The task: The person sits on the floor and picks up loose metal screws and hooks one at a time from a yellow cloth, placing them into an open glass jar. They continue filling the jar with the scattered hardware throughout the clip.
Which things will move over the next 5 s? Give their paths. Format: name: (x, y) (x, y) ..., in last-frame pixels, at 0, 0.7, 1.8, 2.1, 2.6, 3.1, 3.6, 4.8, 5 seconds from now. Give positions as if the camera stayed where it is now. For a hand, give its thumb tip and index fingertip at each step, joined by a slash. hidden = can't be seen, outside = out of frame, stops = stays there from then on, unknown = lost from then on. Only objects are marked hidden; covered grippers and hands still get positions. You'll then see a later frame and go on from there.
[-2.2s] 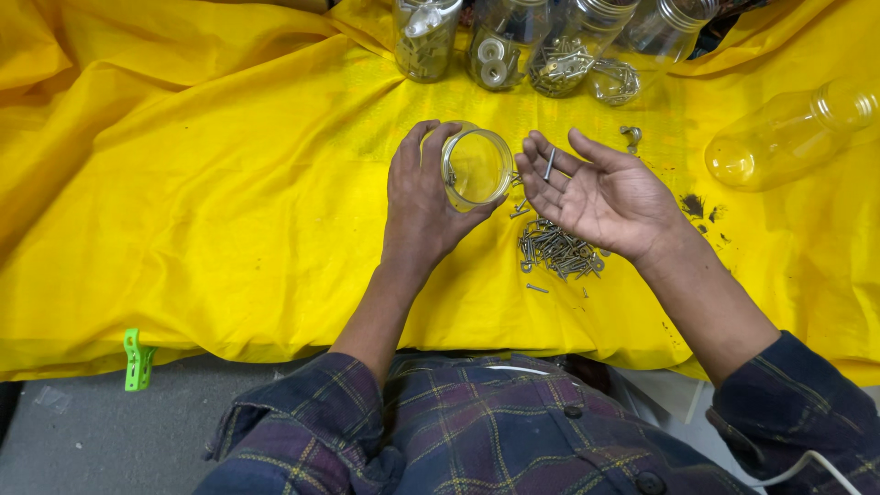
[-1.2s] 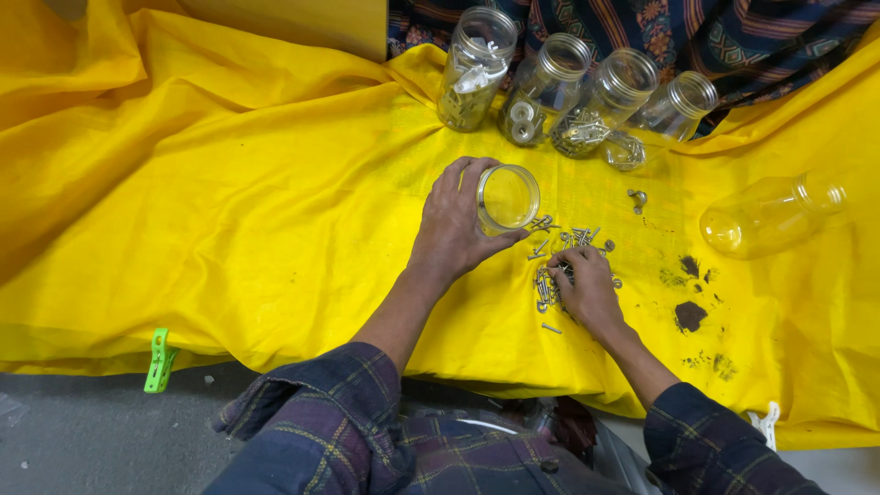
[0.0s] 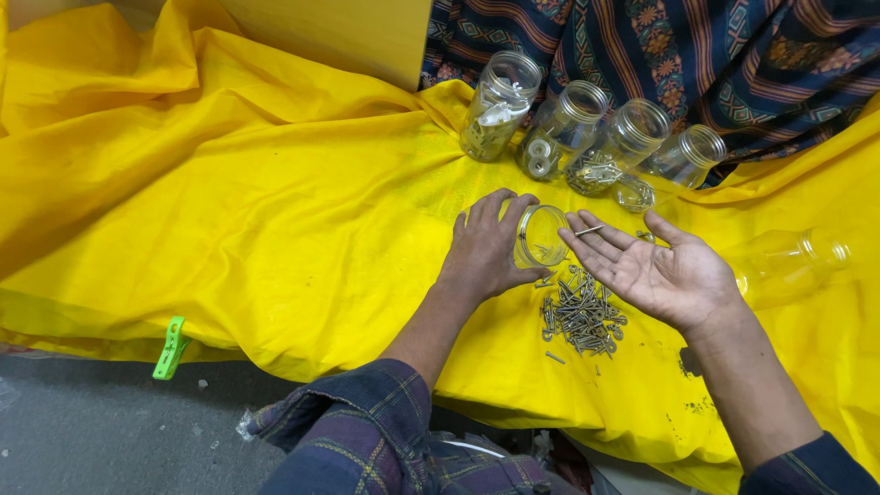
open clear jar: (536, 237) (533, 233) (535, 235) (531, 231) (524, 225) (536, 241) (519, 231) (516, 232) (531, 249)
silver screw: hidden hidden hidden hidden (612, 304) (554, 242) hidden hidden hidden
silver screw: hidden hidden hidden hidden hidden hidden hidden (614, 287) (630, 257)
left hand: (544, 280)/(530, 197) (541, 279)/(529, 195) (542, 278)/(530, 196) (541, 276)/(524, 194) (539, 269)/(516, 189) (545, 278)/(532, 203) (538, 265)/(512, 196) (536, 264)/(504, 195) (542, 286)/(528, 211)
right hand: (643, 208)/(576, 212) (561, 302)/(572, 293) (589, 302)/(589, 292) (592, 301)/(591, 293) (615, 284)/(606, 276) (633, 214)/(558, 236) (569, 316)/(581, 299) (629, 284)/(623, 269) (652, 259)/(649, 235)

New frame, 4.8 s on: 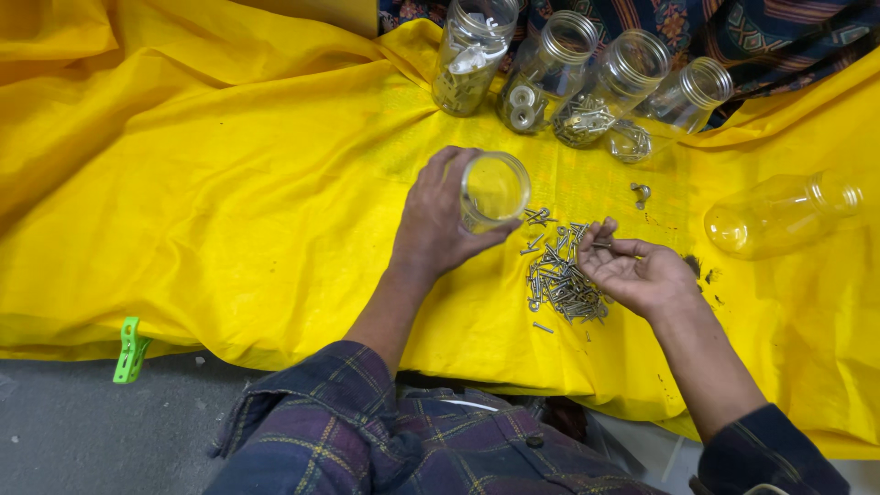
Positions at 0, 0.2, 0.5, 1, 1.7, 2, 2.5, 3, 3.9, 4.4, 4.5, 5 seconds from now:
open clear jar: (490, 193) (506, 211) (502, 202) (504, 204) (505, 206) (507, 206) (513, 207) (509, 201) (502, 200) (489, 194) stops
silver screw: (601, 245) (615, 213) (578, 237) hidden hidden hidden hidden hidden hidden hidden hidden hidden
silver screw: hidden hidden hidden hidden (599, 258) (591, 244) (609, 229) hidden hidden hidden hidden hidden
left hand: (513, 227)/(474, 151) (520, 250)/(500, 169) (519, 244)/(493, 162) (520, 245)/(496, 165) (523, 247)/(499, 167) (523, 247)/(499, 166) (524, 250)/(506, 168) (524, 241)/(500, 161) (520, 237)/(493, 158) (514, 232)/(476, 152) (515, 235)/(480, 152) (515, 240)/(487, 159)
right hand: (616, 241)/(610, 225) (639, 215)/(636, 188) (610, 213)/(565, 195) (623, 212)/(597, 211) (583, 255)/(586, 250) (599, 240)/(593, 241) (625, 220)/(615, 212) (625, 228)/(620, 218) (623, 180)/(558, 197) (563, 258)/(569, 248) (562, 255)/(567, 245) (597, 235)/(584, 245)

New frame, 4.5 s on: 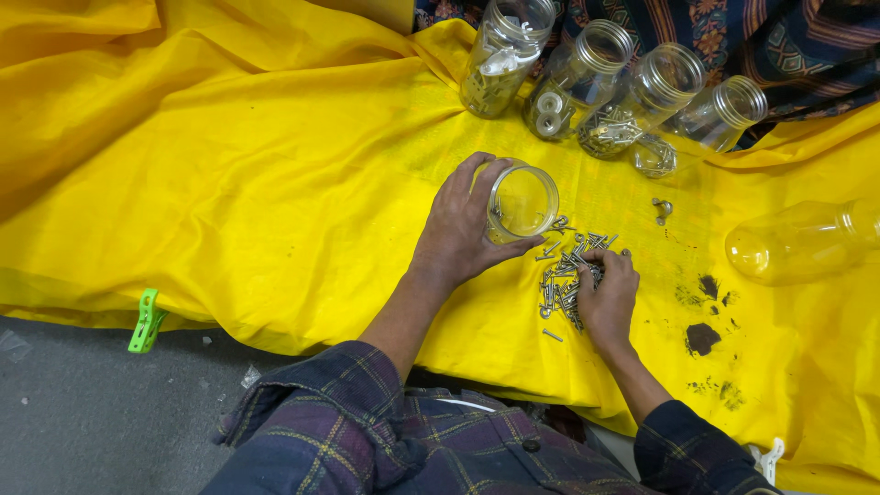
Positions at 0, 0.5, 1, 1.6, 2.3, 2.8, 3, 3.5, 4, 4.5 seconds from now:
open clear jar: (517, 202) (520, 207) (521, 206) (521, 208) (525, 214) (515, 206) (508, 205) (501, 206) (498, 207) (521, 211)
silver screw: hidden hidden (673, 193) (636, 233) (570, 224) hidden hidden hidden hidden hidden
silver screw: hidden hidden hidden hidden hidden hidden hidden hidden (602, 255) (632, 261)
left hand: (538, 245)/(509, 159) (537, 249)/(516, 166) (538, 248)/(514, 164) (536, 249)/(514, 167) (538, 255)/(519, 171) (535, 245)/(502, 163) (532, 240)/(494, 164) (532, 236)/(487, 170) (528, 237)/(480, 170) (543, 247)/(507, 173)
right hand: (582, 268)/(587, 258) (618, 251)/(604, 260) (669, 207)/(658, 203) (662, 211)/(624, 195) (644, 198)/(568, 212) (584, 272)/(588, 251) (580, 282)/(585, 265) (582, 272)/(590, 262) (598, 269)/(602, 255) (675, 238)/(632, 226)

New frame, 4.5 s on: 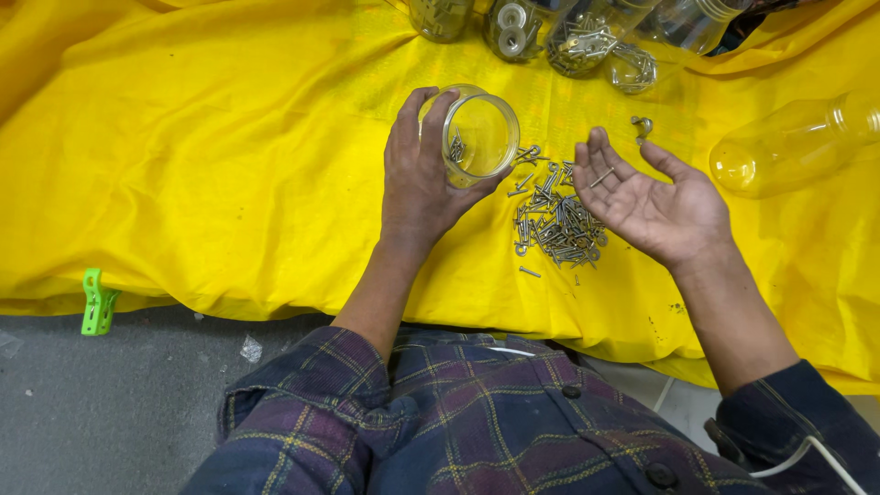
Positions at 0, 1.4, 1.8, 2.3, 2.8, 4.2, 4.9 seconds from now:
open clear jar: (473, 136) (409, 115) (410, 118) (411, 123) (419, 116) (488, 141) (507, 154)
left hand: (503, 174)/(451, 92) (449, 134)/(371, 73) (451, 142)/(373, 79) (452, 146)/(376, 85) (457, 142)/(385, 74) (511, 184)/(472, 97) (520, 205)/(500, 111)
right hand: (645, 146)/(598, 139) (557, 226)/(561, 210) (538, 232)/(544, 228) (531, 231)/(544, 222) (560, 215)/(564, 200) (539, 205)/(543, 195) (636, 152)/(559, 158)

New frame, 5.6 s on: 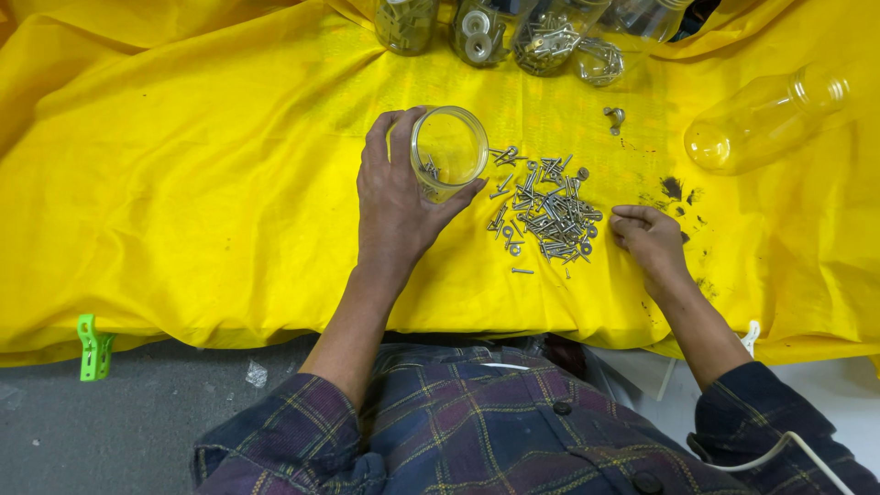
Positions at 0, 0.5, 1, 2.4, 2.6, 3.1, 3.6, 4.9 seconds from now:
open clear jar: (444, 151) (443, 158) (444, 158) (456, 166) (456, 165) (454, 164) (459, 163) (451, 167)
short silver screw: hidden hidden hidden (533, 189) (474, 180) hidden hidden hidden
left hand: (479, 184)/(419, 108) (477, 191)/(413, 114) (477, 194)/(417, 116) (480, 210)/(437, 122) (480, 209)/(437, 122) (483, 202)/(433, 123) (485, 201)/(438, 123) (481, 204)/(428, 128)
right hand: (612, 219)/(613, 212) (590, 223)/(598, 214) (589, 224)/(598, 220) (600, 103)/(498, 148) (603, 100)/(497, 155) (643, 183)/(625, 183) (574, 224)/(581, 222) (539, 251)/(544, 245)

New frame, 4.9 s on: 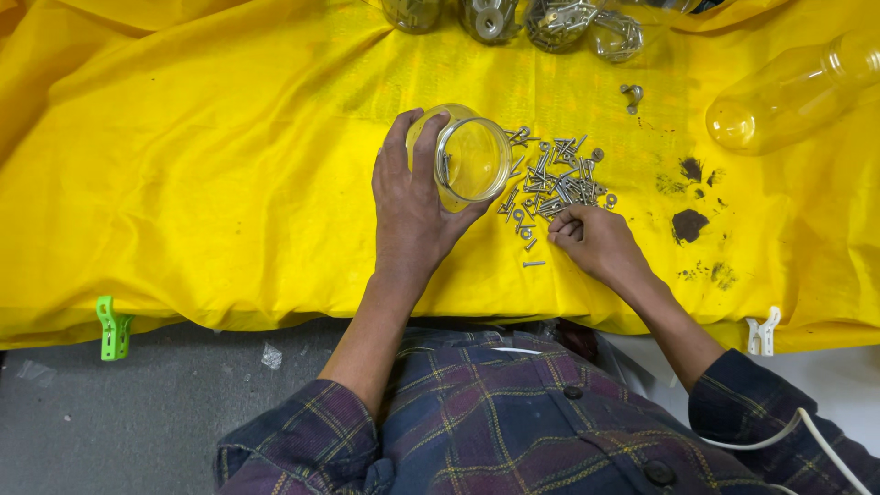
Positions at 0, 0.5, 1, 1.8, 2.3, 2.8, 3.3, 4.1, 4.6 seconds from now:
open clear jar: (463, 155) (468, 159) (466, 163) (468, 159) (489, 155) (470, 144) (461, 145) (480, 149) (488, 149)
long silver screw: (533, 264) (533, 255) hidden hidden (640, 154) hidden hidden hidden hidden
short silver screw: (529, 245) (529, 245) (529, 245) (529, 245) (529, 245) (529, 245) (541, 237) (586, 197) hidden
left hand: (495, 193)/(440, 115) (488, 206)/(448, 119) (487, 211)/(446, 122) (492, 206)/(448, 117) (512, 206)/(486, 112) (500, 182)/(445, 100) (496, 182)/(436, 98) (510, 195)/(466, 105) (514, 194)/(476, 101)
right hand: (554, 240)/(559, 233) (533, 253)/(532, 235) (524, 259)/(531, 240) (568, 222)/(578, 216) (686, 131)/(602, 141) (643, 181)/(609, 179) (540, 240)/(543, 222) (616, 176)/(580, 171) (652, 125)/(565, 151)

